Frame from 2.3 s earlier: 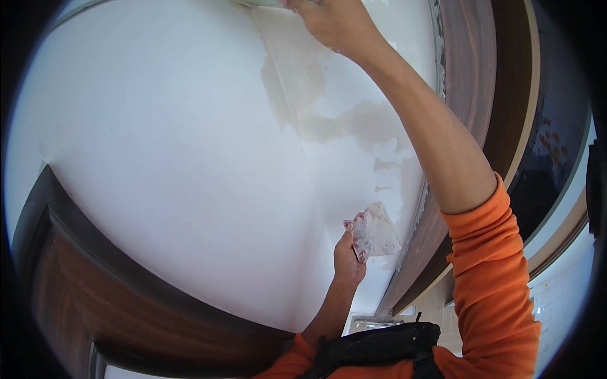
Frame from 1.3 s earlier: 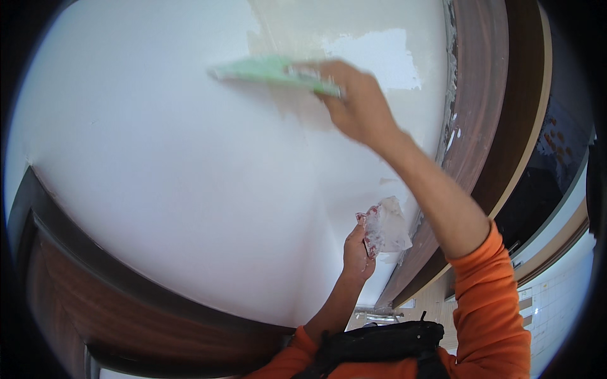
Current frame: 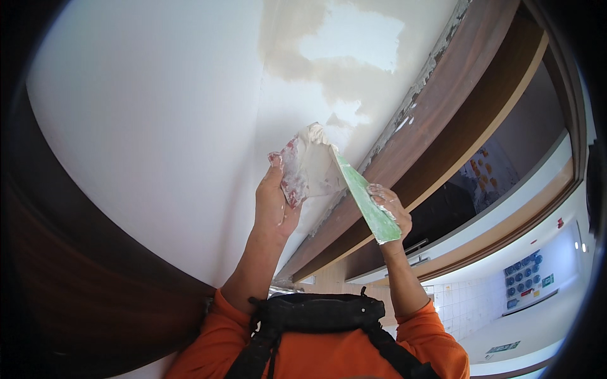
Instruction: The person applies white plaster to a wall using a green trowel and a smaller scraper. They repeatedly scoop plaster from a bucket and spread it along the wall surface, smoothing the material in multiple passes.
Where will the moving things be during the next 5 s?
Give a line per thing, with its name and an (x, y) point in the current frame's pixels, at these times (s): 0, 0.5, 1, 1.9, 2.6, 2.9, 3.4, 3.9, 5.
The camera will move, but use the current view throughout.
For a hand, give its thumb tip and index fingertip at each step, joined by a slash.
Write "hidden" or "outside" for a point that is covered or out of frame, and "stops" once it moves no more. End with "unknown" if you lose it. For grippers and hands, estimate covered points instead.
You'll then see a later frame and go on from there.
green plastic trowel: (368, 201) (378, 160) outside outside outside outside outside outside outside
small plaster-covered red scraper: (308, 166) (278, 145) (296, 162) (298, 166) (297, 166) (295, 166) (295, 168) (293, 168) (293, 162)
left hand: (277, 160)/(293, 152) (248, 158)/(259, 142) (265, 165)/(278, 153) (268, 164)/(282, 154) (265, 164)/(277, 153) (263, 163)/(276, 150) stops
right hand: (369, 210)/(372, 200) (400, 167)/(399, 153) outside outside outside outside outside outside outside

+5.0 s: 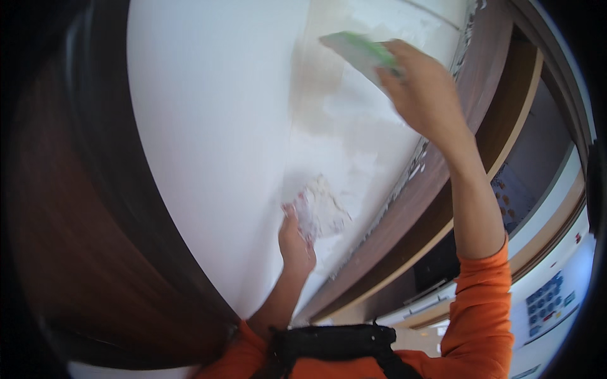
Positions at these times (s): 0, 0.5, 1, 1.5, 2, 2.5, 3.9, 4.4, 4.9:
green plastic trowel: (362, 55) outside (375, 166) (351, 241) (334, 92) (334, 80) (314, 175) (359, 221) (354, 234)
small plaster-covered red scraper: (319, 209) (322, 216) (318, 216) (314, 211) (320, 217) (320, 216) (315, 225) (315, 211) (310, 211)
left hand: (290, 208)/(304, 198) (296, 215)/(309, 206) (294, 214)/(306, 205) (295, 214)/(303, 205) (297, 214)/(309, 206) (299, 214)/(311, 205) (301, 218)/(312, 211) (295, 213)/(303, 202) (297, 211)/(306, 200)
right hand: (386, 68)/(381, 53) (363, 12)/(362, 5) (392, 180)/(383, 164) (369, 249)/(361, 238) (352, 118)/(338, 97) (349, 102)/(330, 86) (318, 196)/(306, 180) (372, 232)/(366, 219) (361, 236)/(359, 230)

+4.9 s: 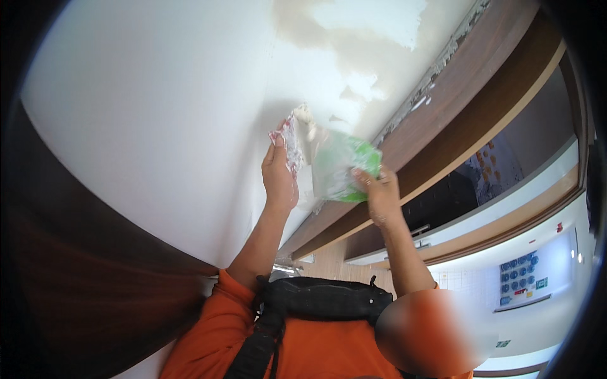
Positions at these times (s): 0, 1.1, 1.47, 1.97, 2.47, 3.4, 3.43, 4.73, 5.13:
green plastic trowel: (344, 167) (324, 35) outside (320, 54) (323, 50) (331, 42) (328, 37) (353, 202) (319, 208)
small plaster-covered red scraper: (294, 138) (305, 147) (306, 148) (307, 152) (307, 152) (312, 158) (313, 158) (300, 199) (284, 162)
left hand: (279, 138)/(289, 126) (281, 143)/(295, 133) (283, 143)/(297, 134) (284, 145)/(296, 135) (284, 148)/(296, 138) (291, 154)/(302, 145) (290, 154)/(302, 145) (293, 204)/(293, 192) (280, 179)/(274, 161)
right hand: (354, 169)/(351, 162) (318, 67)/(306, 48) outside (306, 88)/(302, 74) (309, 82)/(301, 54) (318, 83)/(311, 53) (315, 83)/(308, 54) (365, 203)/(363, 192) (337, 203)/(326, 200)

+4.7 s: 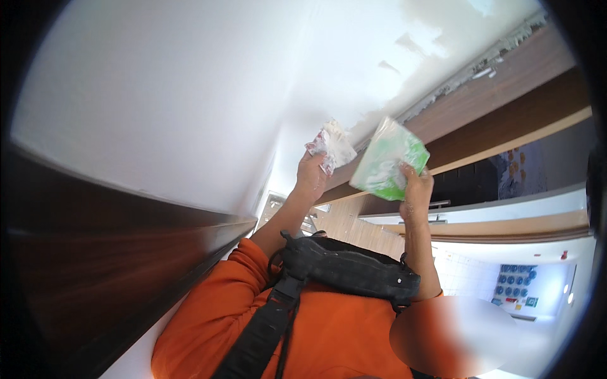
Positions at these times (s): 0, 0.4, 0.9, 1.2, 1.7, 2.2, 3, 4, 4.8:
green plastic trowel: (389, 161) (351, 160) (358, 145) (373, 39) (325, 45) (395, 29) (337, 58) (364, 62) (375, 14)
small plaster-covered red scraper: (331, 147) (319, 103) (323, 109) (318, 132) (305, 140) (310, 135) (306, 142) (304, 134) (314, 154)
left hand: (323, 150)/(324, 138) (313, 122)/(309, 101) (309, 127)/(315, 108) (311, 146)/(309, 133) (307, 148)/(306, 137) (303, 150)/(302, 140) (300, 154)/(299, 143) (297, 144)/(297, 136) (307, 161)/(309, 154)
right hand: (401, 165)/(401, 153) (372, 159)/(361, 153) (384, 141)/(370, 131) (378, 65)/(381, 43) (322, 65)/(333, 42) (384, 58)/(397, 41) (343, 77)/(348, 43) (359, 84)/(362, 75) (391, 57)/(386, 17)

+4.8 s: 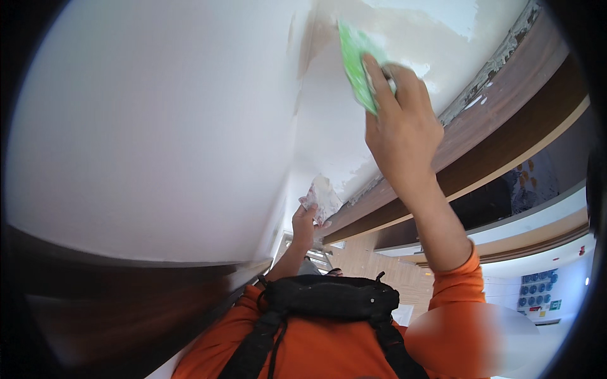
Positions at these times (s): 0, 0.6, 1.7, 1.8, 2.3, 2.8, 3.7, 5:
green plastic trowel: (360, 64) (330, 136) (300, 127) (295, 130) (311, 169) (318, 44) outside (295, 131)
small plaster-covered red scraper: (322, 198) (315, 197) (306, 214) (318, 198) (314, 212) (320, 209) (321, 209) (313, 219)
left hand: (315, 205)/(318, 199) (314, 201)/(316, 194) (309, 213)/(310, 207) (308, 214)/(309, 209) (307, 216)/(307, 212) (313, 214)/(314, 209) stops
right hand: (381, 105)/(371, 66) (323, 150)/(316, 124) (300, 155)/(307, 127) (292, 158)/(299, 131) (323, 162)/(318, 161) (343, 3)/(338, 5) outside (298, 158)/(302, 130)

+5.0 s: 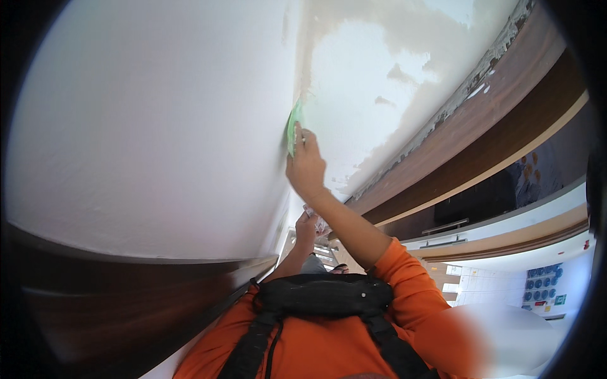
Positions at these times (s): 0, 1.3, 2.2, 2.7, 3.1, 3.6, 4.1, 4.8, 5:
green plastic trowel: (293, 127) (302, 153) (307, 129) (319, 172) (309, 158) (389, 60) (341, 86) (348, 73) (323, 108)
small plaster-covered red scraper: (316, 216) (307, 224) (316, 223) (314, 225) (313, 225) (316, 222) (320, 220) (318, 213) (315, 189)
left hand: (317, 214)/(319, 209) (312, 227)/(313, 225) (313, 226)/(313, 223) (309, 228)/(310, 224) (308, 229)/(309, 225) (313, 226)/(313, 222) (316, 223)/(317, 218) (312, 215)/(312, 208) (309, 195)/(311, 188)
right hand: (297, 154)/(301, 126) (301, 176)/(305, 154) (313, 109)/(313, 116) (330, 161)/(327, 164) (317, 146)/(314, 149) (387, 69)/(387, 55) (332, 99)/(319, 71) (332, 96)/(327, 87) (353, 131)/(343, 113)

